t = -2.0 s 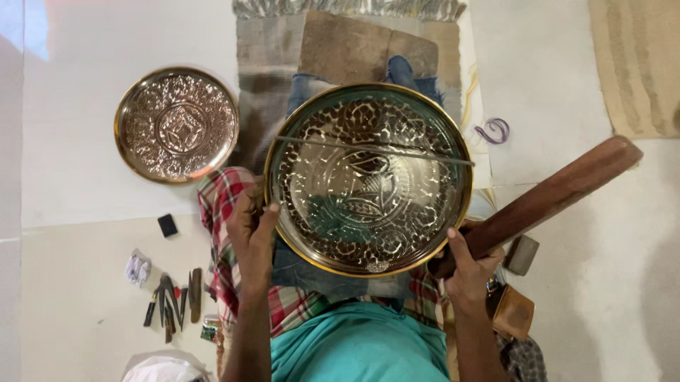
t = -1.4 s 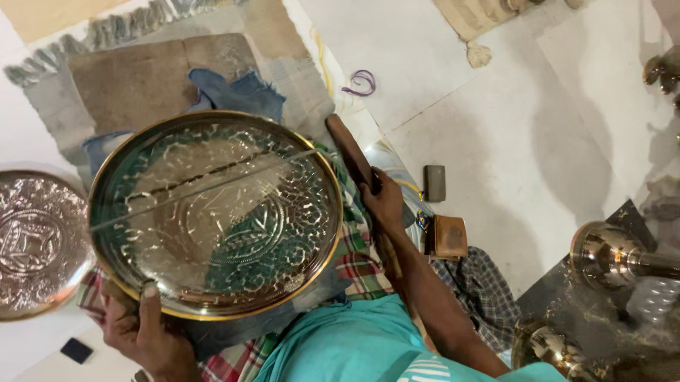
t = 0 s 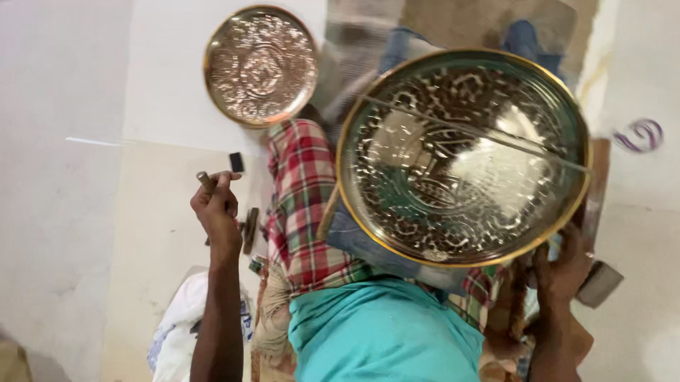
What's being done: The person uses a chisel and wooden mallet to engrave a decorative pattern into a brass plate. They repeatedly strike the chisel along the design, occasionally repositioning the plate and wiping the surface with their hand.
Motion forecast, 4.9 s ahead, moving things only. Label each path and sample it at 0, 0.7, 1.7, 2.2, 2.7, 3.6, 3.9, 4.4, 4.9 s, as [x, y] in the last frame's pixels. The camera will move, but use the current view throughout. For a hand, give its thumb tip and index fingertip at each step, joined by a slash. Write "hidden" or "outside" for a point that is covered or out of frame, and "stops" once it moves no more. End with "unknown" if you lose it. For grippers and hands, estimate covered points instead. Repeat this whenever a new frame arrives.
small metal chisel: [207, 185] hidden hidden hidden [326, 197] [310, 185] [386, 292] [456, 358] [400, 286]
flat brass strip tool: [251, 230] [250, 226] [241, 229] [228, 213] [625, 220] [595, 242] [627, 258] [517, 255] [522, 250]
left hand: [225, 173]/[236, 177] [258, 225]/[239, 226] [250, 228]/[235, 229] [198, 224]/[199, 219] [347, 181]/[348, 177] [334, 174]/[328, 174] [403, 270]/[394, 228] [453, 365]/[475, 296] [451, 363]/[482, 324]
right hand: [535, 238]/[562, 218] [486, 249]/[489, 228] [482, 243]/[499, 212] [518, 278]/[512, 243] [626, 221]/[656, 219] [564, 240]/[577, 238] [644, 254]/outside [556, 247]/[589, 236] [553, 238]/[583, 222]

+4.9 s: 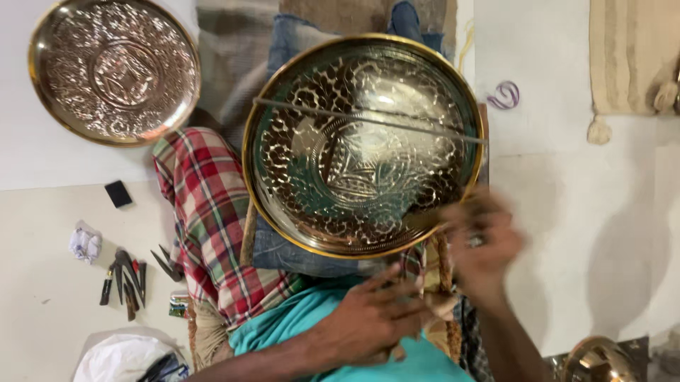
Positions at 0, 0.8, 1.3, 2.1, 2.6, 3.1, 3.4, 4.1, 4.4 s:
large engraved brass plate: [363, 146] [366, 151] [368, 153] [377, 152] [380, 145] stops
small metal chisel: [344, 282] [240, 201] [245, 201] [255, 193] [255, 187] hidden hidden hidden hidden
flat brass strip tool: [441, 216] [382, 220] [383, 211] [384, 194] hidden hidden hidden hidden [299, 227]
left hand: [404, 335]/[422, 292] [254, 177]/[253, 170] [261, 179]/[260, 172] [272, 177]/[272, 169] [265, 172]/[272, 166] [241, 177]/[271, 156] [235, 178]/[268, 151] [240, 179]/[267, 152] [242, 181]/[271, 157]
right hand: [463, 201]/[483, 182] [437, 188]/[430, 184] [477, 205]/[481, 202] [391, 187]/[396, 172] [370, 172]/[340, 154] [307, 149]/[283, 136] [281, 136]/[270, 125] [326, 210]/[309, 205] [320, 261]/[315, 252]

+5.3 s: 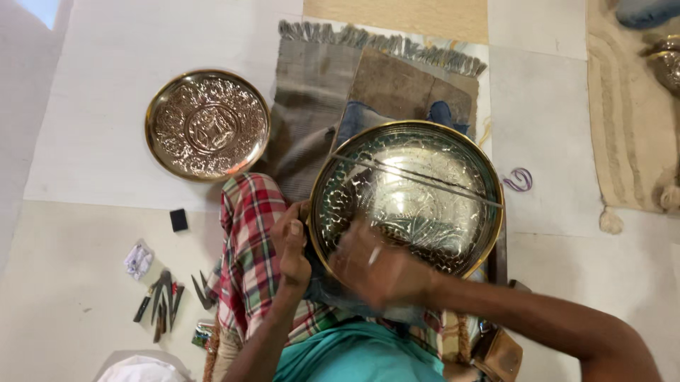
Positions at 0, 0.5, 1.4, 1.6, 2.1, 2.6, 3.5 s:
large engraved brass plate: [406, 207] [403, 210] [399, 213] [398, 214] [397, 214] [392, 215] [389, 214]
flat brass strip tool: [330, 233] [330, 215] [355, 174] [369, 174] [404, 173] [374, 204] [444, 216]
left hand: [293, 222]/[314, 201] [287, 216]/[308, 197] [285, 226]/[306, 205] [283, 217]/[308, 202] [282, 221]/[305, 202] [280, 222]/[302, 204] [282, 220]/[297, 202]
right hand: [351, 270]/[335, 258] [343, 243]/[331, 218] [343, 228]/[340, 192] [360, 227]/[359, 192] [377, 228]/[375, 200] [385, 223]/[377, 208] [406, 252]/[412, 225]

